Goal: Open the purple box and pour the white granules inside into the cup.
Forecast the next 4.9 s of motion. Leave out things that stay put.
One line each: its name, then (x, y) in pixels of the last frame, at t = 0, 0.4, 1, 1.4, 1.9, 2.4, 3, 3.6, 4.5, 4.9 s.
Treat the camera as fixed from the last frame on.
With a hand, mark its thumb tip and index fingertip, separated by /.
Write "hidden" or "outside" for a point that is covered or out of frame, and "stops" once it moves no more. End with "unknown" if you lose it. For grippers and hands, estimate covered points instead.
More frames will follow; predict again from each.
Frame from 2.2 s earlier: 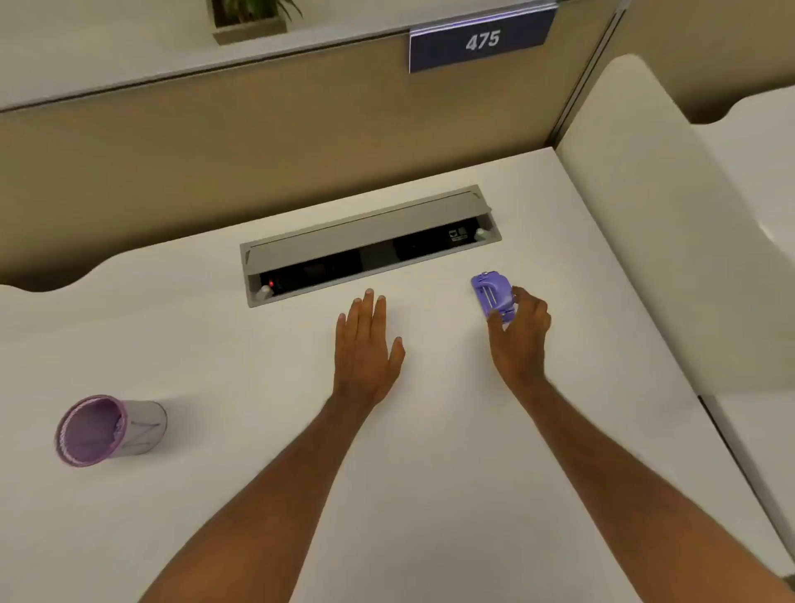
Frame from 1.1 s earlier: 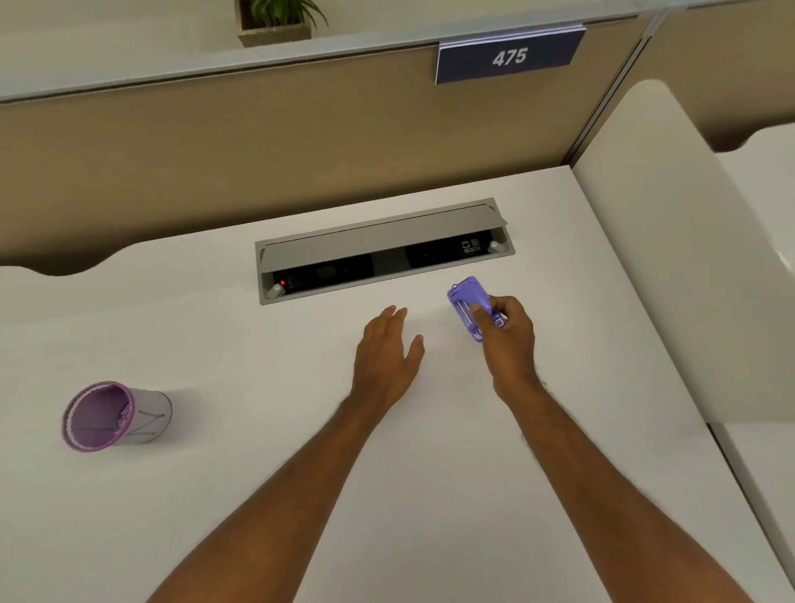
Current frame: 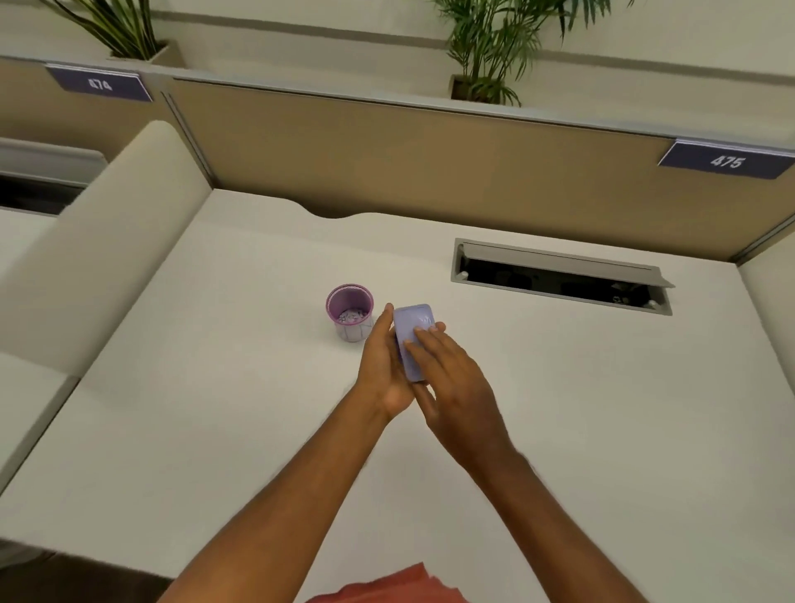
purple box (hole punch): (416, 342) (388, 353) (351, 366) (350, 371) (347, 370) (345, 371) (341, 344) (341, 273) stops
translucent plastic lid: (416, 341) (386, 351) (347, 364) (343, 362) (378, 336) (393, 367) (364, 352) stops

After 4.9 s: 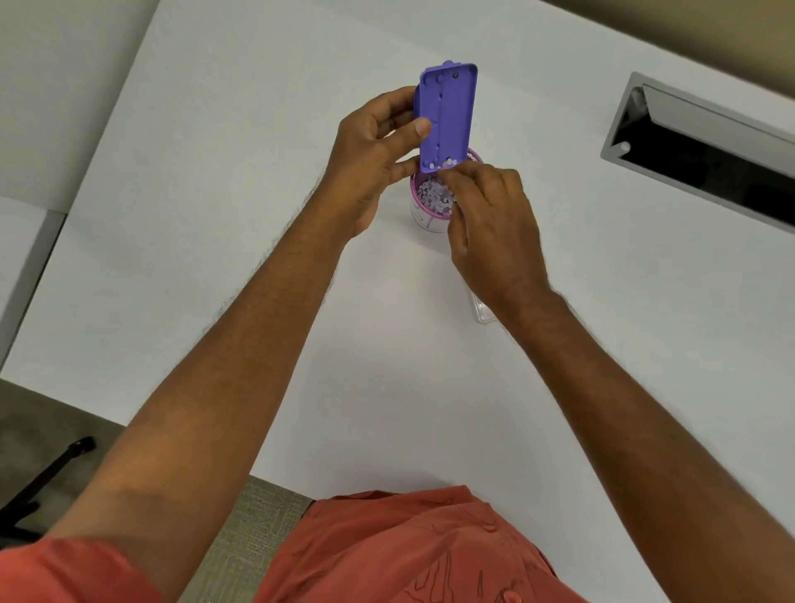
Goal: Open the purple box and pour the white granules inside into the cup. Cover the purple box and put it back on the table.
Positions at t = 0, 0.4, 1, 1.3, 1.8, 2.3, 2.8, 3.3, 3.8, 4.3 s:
purple box (hole punch): (446, 117) (450, 123) (467, 151) (472, 179) (470, 194) (470, 196) (471, 196) (488, 186) (450, 160) (448, 165)
translucent plastic lid: (479, 305) (479, 305) (479, 305) (479, 305) (479, 305) (479, 305) (479, 305) (479, 305) (486, 284) (494, 284)
left hand: (422, 129)/(414, 105) (425, 136)/(417, 105) (450, 183)/(445, 138) (457, 195)/(458, 155) (465, 226)/(448, 157) (459, 217)/(429, 151) (458, 218)/(428, 153) (467, 206)/(471, 153) (438, 175)/(425, 135) (434, 178)/(426, 152)
right hand: (459, 209)/(455, 170) (463, 206)/(456, 167) (505, 182)/(508, 164) (502, 191)/(503, 173) (484, 223)/(501, 192) (486, 238)/(497, 201) (489, 235)/(501, 199) (505, 201)/(510, 178) (476, 297)/(492, 273) (491, 298)/(501, 282)

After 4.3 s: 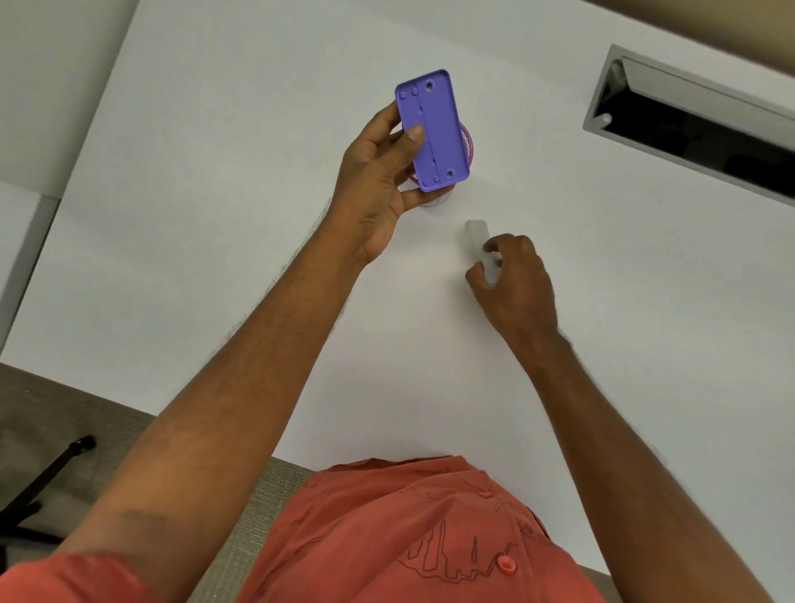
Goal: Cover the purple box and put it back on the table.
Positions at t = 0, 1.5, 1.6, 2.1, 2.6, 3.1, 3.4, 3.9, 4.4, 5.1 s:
purple box (hole punch): (432, 131) (451, 145) (448, 148) (458, 164) (450, 150) (461, 133) (463, 130) (467, 138) (559, 159) (758, 220)
translucent plastic lid: (482, 250) (451, 144) (449, 146) (458, 164) (450, 149) (463, 131) (464, 128) (474, 137) hidden hidden
left hand: (418, 143)/(411, 120) (419, 126)/(438, 121) (419, 128)/(436, 122) (435, 138)/(446, 129) (424, 132)/(438, 123) (445, 159)/(438, 120) (447, 177)/(437, 134) (450, 150)/(459, 143) (555, 169)/(536, 176) (739, 223)/(722, 205)
right hand: (480, 266)/(490, 251) (481, 151)/(483, 139) (479, 153)/(480, 142) (489, 119)/(479, 123) (477, 150)/(481, 138) (484, 162)/(480, 166) (484, 160)/(481, 164) (490, 164)/(506, 141) (563, 191)/(579, 144) (780, 242)/outside

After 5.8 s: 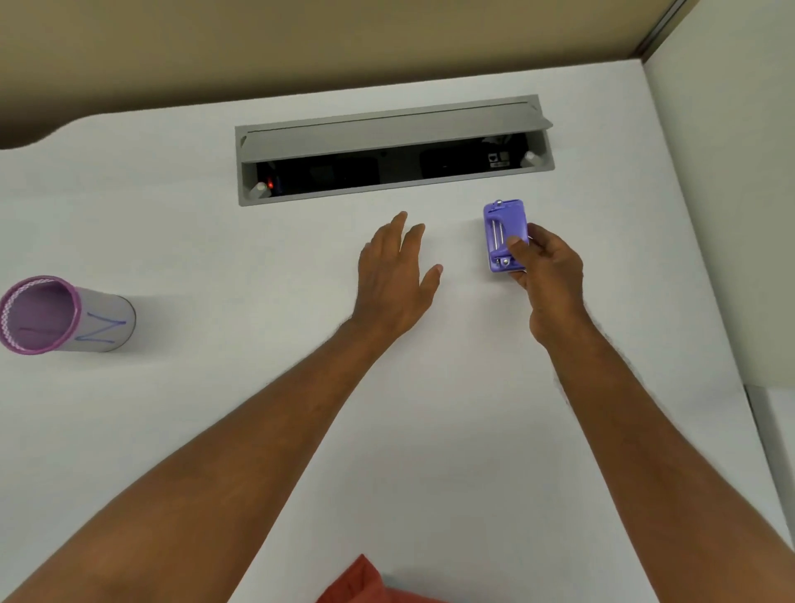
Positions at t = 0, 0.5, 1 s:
purple box (hole punch): (506, 235) (537, 225) (535, 227)
right hand: (511, 242)/(523, 230) (546, 229)/(556, 221) (550, 229)/(554, 222)

